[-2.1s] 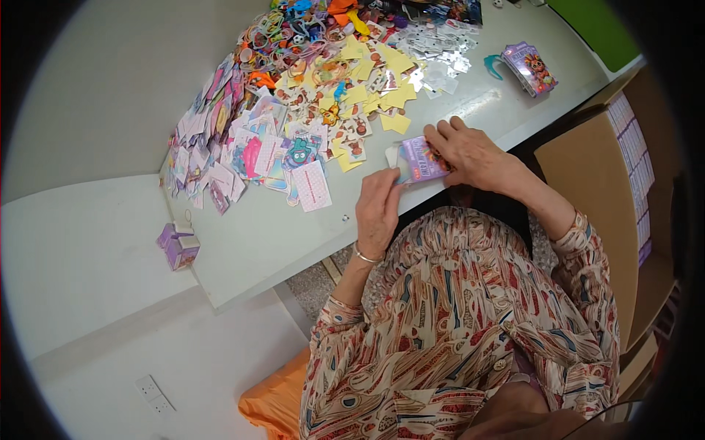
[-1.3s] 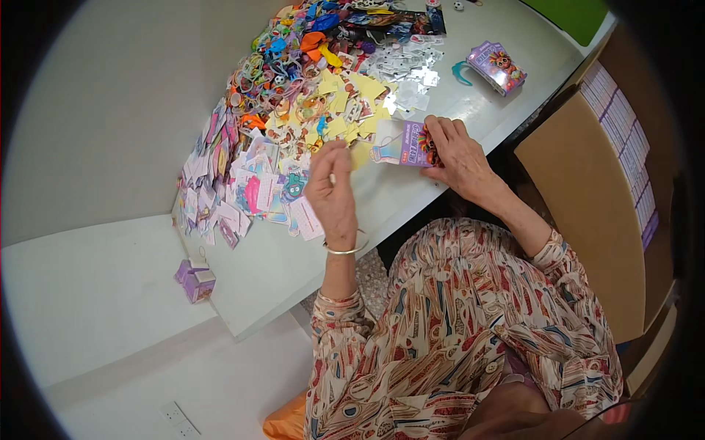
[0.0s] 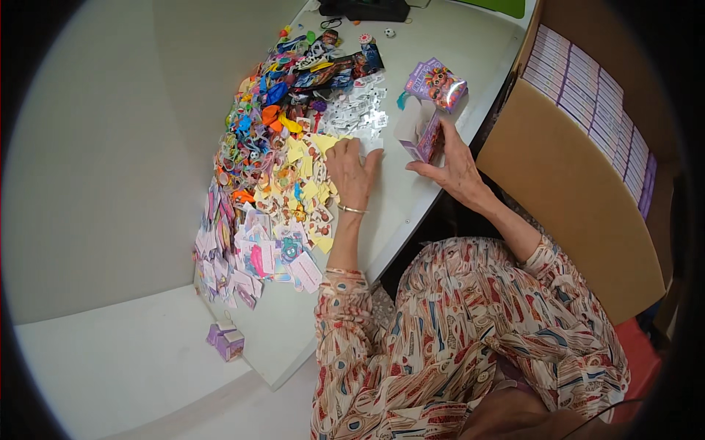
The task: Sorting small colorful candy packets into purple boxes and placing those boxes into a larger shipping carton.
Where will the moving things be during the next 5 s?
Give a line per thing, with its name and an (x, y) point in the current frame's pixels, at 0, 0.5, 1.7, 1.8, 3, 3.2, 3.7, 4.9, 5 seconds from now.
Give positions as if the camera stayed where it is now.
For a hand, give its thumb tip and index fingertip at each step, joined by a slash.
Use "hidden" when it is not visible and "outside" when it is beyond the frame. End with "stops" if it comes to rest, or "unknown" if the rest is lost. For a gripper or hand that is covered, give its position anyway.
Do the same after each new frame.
purple cartoon-printed box: (427, 141) (423, 140) (419, 140) (417, 139) (395, 149) (397, 150) (403, 152) (402, 157) (400, 158)
translucent orange ring toy: hidden hidden hidden hidden hidden (290, 173) (296, 173) (329, 170) (340, 166)
left hand: (377, 152)/(362, 142) (335, 137)/(340, 136) (340, 139)/(339, 136) (338, 139)/(337, 136) (285, 163)/(277, 160) (292, 174)/(276, 168) (285, 176)/(282, 173) (305, 169)/(303, 159) (316, 166)/(316, 154)
right hand: (413, 164)/(437, 112) (411, 168)/(432, 117) (409, 170)/(431, 117) (407, 171)/(429, 117) (390, 181)/(404, 129) (392, 180)/(408, 129) (397, 182)/(410, 132) (397, 186)/(410, 136) (396, 186)/(408, 137)

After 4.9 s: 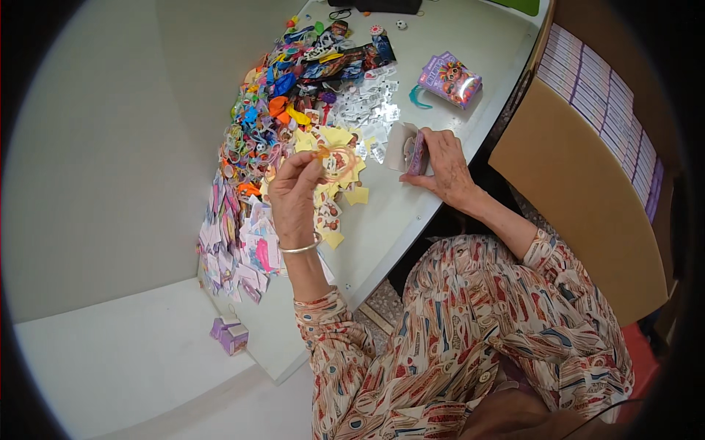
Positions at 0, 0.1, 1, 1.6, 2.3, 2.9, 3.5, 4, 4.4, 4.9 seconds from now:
translucent orange ring toy: (339, 164) (352, 160) (399, 133) (406, 150) (405, 148) hidden hidden hidden hidden hidden
left hand: (315, 163)/(313, 152) (328, 159)/(327, 148) (399, 161)/(400, 137) (409, 168)/(404, 156) (399, 169)/(393, 154) (408, 170)/(403, 153) (406, 161)/(403, 135) (402, 158)/(400, 136) (405, 168)/(403, 142) (403, 173)/(403, 148)

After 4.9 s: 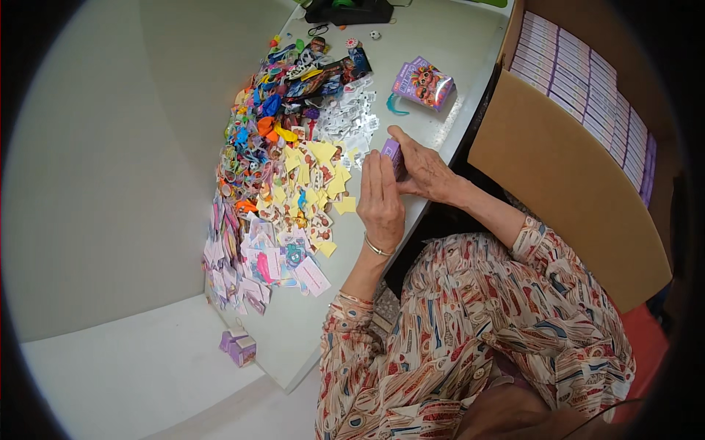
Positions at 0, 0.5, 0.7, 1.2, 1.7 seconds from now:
purple cartoon-printed box: (393, 157) (388, 121) (417, 77) (430, 62) (430, 62)
left hand: (387, 180)/(384, 156) (362, 118)/(359, 106) (385, 67)/(386, 63) (339, 153)/(325, 145) (267, 317)/(259, 322)
right hand: (390, 188)/(392, 128) (393, 175)/(413, 114) (400, 150)/(409, 120) (440, 90)/(439, 83) (412, 141)/(407, 124)

